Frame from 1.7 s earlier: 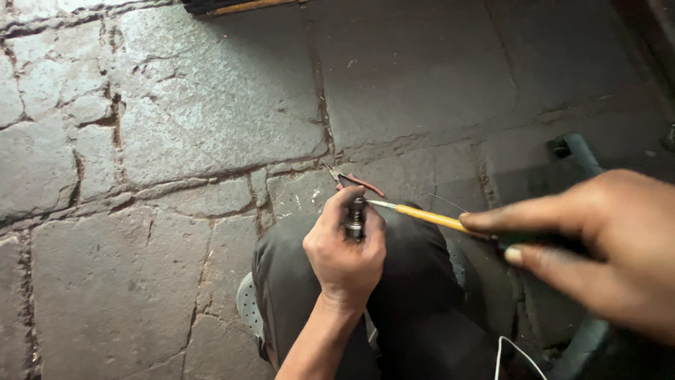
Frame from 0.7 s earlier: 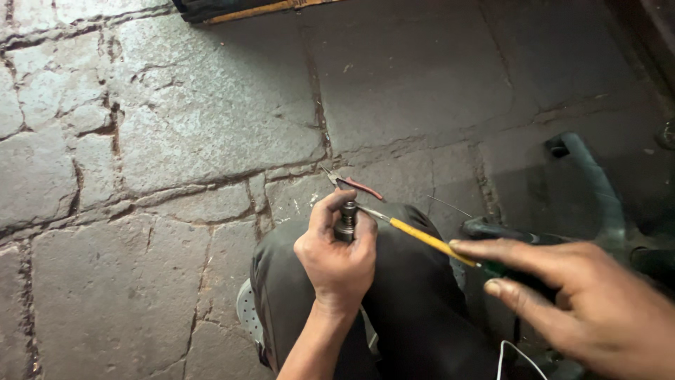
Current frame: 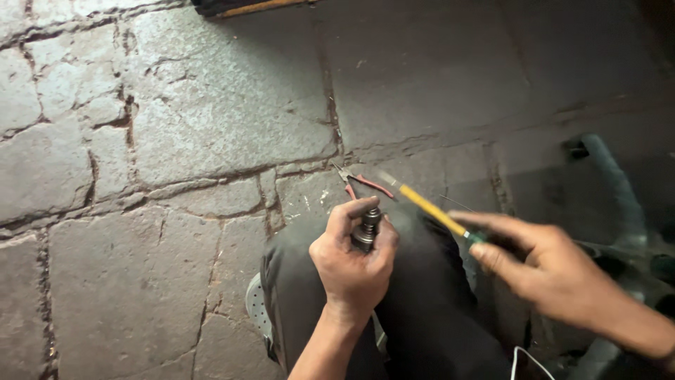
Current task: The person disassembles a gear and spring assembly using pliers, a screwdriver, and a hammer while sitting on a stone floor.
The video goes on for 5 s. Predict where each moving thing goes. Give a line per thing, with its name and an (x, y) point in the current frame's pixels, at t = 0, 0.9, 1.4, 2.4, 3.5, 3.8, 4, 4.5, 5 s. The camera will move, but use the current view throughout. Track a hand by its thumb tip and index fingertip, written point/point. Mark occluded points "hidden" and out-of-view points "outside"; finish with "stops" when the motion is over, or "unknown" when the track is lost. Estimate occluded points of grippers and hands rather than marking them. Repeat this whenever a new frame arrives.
metal gear shaft assembly: (365, 234) (389, 246) (389, 250) (388, 259) (399, 266) stops
yellow screwdriver with green handle: (462, 230) (434, 196) (429, 192) (419, 182) stops
small coil spring: (368, 225) hidden hidden (394, 243) (405, 250) (405, 251) (405, 250) (408, 245) (406, 239)
round metal collar: (372, 213) hidden hidden (399, 227) (413, 234) (412, 233) (411, 232) (417, 228) (416, 224)
tiny wire retaining ring: hidden hidden hidden (401, 224) (439, 203) (445, 203) (450, 203) hidden hidden
left hand: (384, 218)/(374, 201) (375, 199)/(375, 201) (396, 204)/(392, 212) (415, 242)/(399, 218) (427, 244)/(404, 219) (427, 245)/(401, 218) (423, 247)/(402, 217) (423, 250)/(382, 209) (427, 258)/(372, 208)
right hand: (469, 249)/(456, 218) (433, 215)/(435, 195) (414, 216)/(398, 199) (420, 235)/(406, 221) (456, 190)/(445, 185) (466, 166)/(427, 183) (479, 154)/(423, 180) (420, 249)/(403, 213) (413, 252)/(399, 231)

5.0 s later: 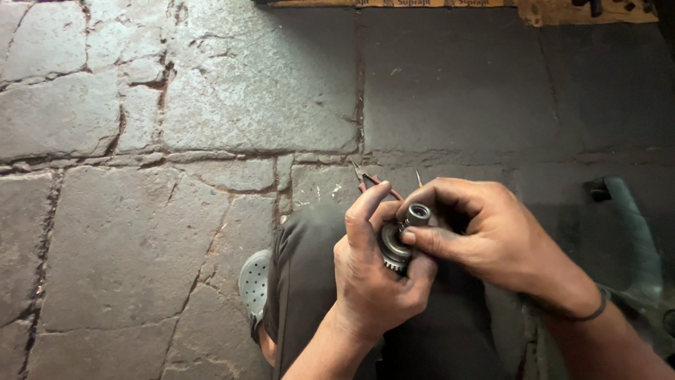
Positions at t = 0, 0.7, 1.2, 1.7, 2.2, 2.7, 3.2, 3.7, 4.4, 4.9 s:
metal gear shaft assembly: (395, 247) (401, 248) (399, 246) (392, 236) (340, 256) (318, 276) (303, 285) (296, 312) (308, 292) (313, 287)
small coil spring: (406, 226) (428, 213) (453, 185) (480, 168) (469, 165) (466, 179) (467, 182) (452, 182) stops
round metal collar: (418, 214) (438, 193) (466, 163) (460, 182) (442, 198) (442, 213) (442, 218) stops
left hand: (422, 245)/(380, 183) (429, 244)/(389, 188) (426, 238)/(407, 206) (416, 225)/(399, 206) (362, 249)/(350, 228) (345, 277)/(330, 258) (325, 292)/(308, 273) (277, 299)/(283, 298) (324, 300)/(308, 277) (332, 295)/(313, 272)
right hand: (410, 236)/(401, 218) (430, 215)/(417, 197) (457, 184)/(447, 164) (448, 185)/(454, 180) (433, 199)/(442, 195) (434, 215)/(443, 210) (433, 222)/(445, 214) (467, 232)/(469, 230) (447, 216)/(450, 215) (444, 217)/(447, 214)

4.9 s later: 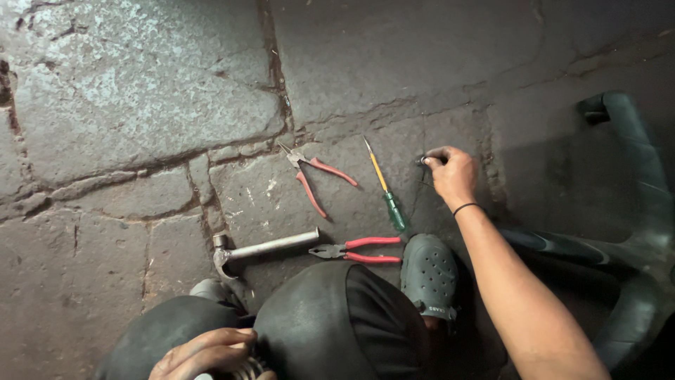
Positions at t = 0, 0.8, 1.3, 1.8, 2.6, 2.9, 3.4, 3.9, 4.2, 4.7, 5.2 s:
metal gear shaft assembly: (243, 372) (238, 375) (240, 377) outside (232, 379) outside outside outside outside outside outside
small coil spring: (422, 173) (422, 173) (422, 173) (422, 173) (410, 174) (401, 174) hidden hidden hidden hidden hidden
round metal collar: (422, 160) (391, 188) (392, 188) (392, 186) (413, 176) (417, 172) (348, 267) (371, 238) (333, 320) (258, 329) (212, 333)
left hand: (271, 369)/(240, 350) (266, 369)/(240, 355) (267, 374)/(238, 359) (265, 373)/(235, 361) (268, 371)/(237, 350) outside/(252, 349) (288, 329)/(297, 292) (262, 316)/(272, 297) (272, 337)/(277, 295) (233, 328)/(263, 269) (238, 366)/(251, 286)
right hand: (427, 160)/(430, 155) (427, 175)/(423, 155) (397, 199)/(392, 177) (399, 193)/(400, 182) (410, 179)/(411, 165) (396, 171)/(403, 161) (319, 314)/(290, 277) (372, 261)/(338, 229) (330, 377)/(292, 314) outside/(218, 324) outside/(220, 365)

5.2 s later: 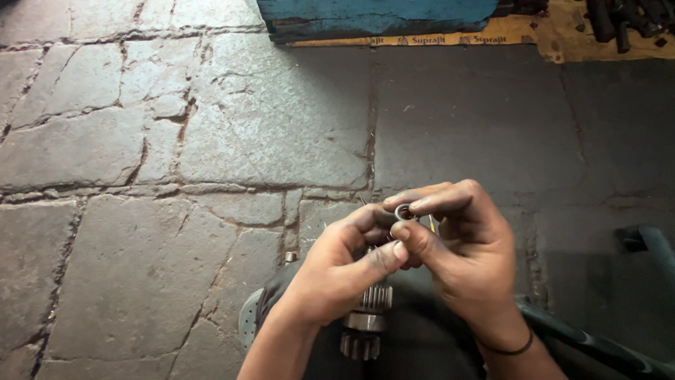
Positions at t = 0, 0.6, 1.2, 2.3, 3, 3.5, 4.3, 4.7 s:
metal gear shaft assembly: (368, 311) (367, 311) (365, 312) (364, 311) (366, 301) (382, 281) (375, 300) (373, 304)
yellow screwdriver with green handle: (432, 226) (432, 226) (432, 226) (432, 226) (432, 226) (443, 240) (427, 252) (427, 252)
round metal collar: (405, 212) (403, 225) (401, 229) (410, 213) (400, 218) (396, 221) (414, 224) (412, 225)
left hand: (395, 251)/(406, 219) (391, 237)/(411, 214) (387, 236)/(408, 223) (393, 237)/(408, 232) (390, 237)/(401, 223) (393, 230)/(400, 224) (404, 238)/(414, 228) (399, 239)/(410, 230)
right hand: (407, 228)/(420, 211) (395, 244)/(401, 186) (395, 248)/(396, 209) (420, 221)/(403, 202) (472, 185)/(465, 174) (425, 268)/(441, 266) (437, 263)/(445, 252) (435, 261)/(442, 253)

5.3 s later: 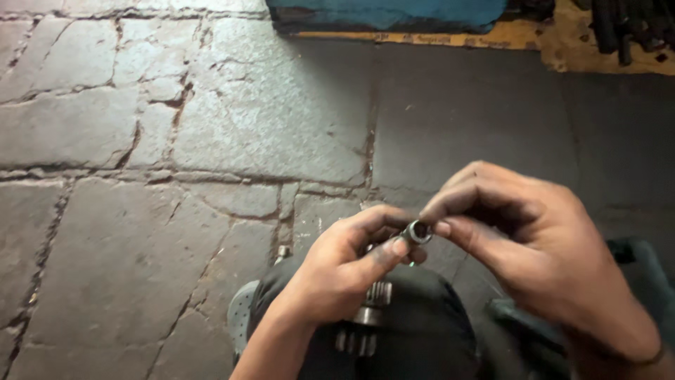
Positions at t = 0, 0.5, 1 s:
right hand: (440, 224)/(429, 219) (444, 214)/(421, 208) (443, 232)/(428, 215)

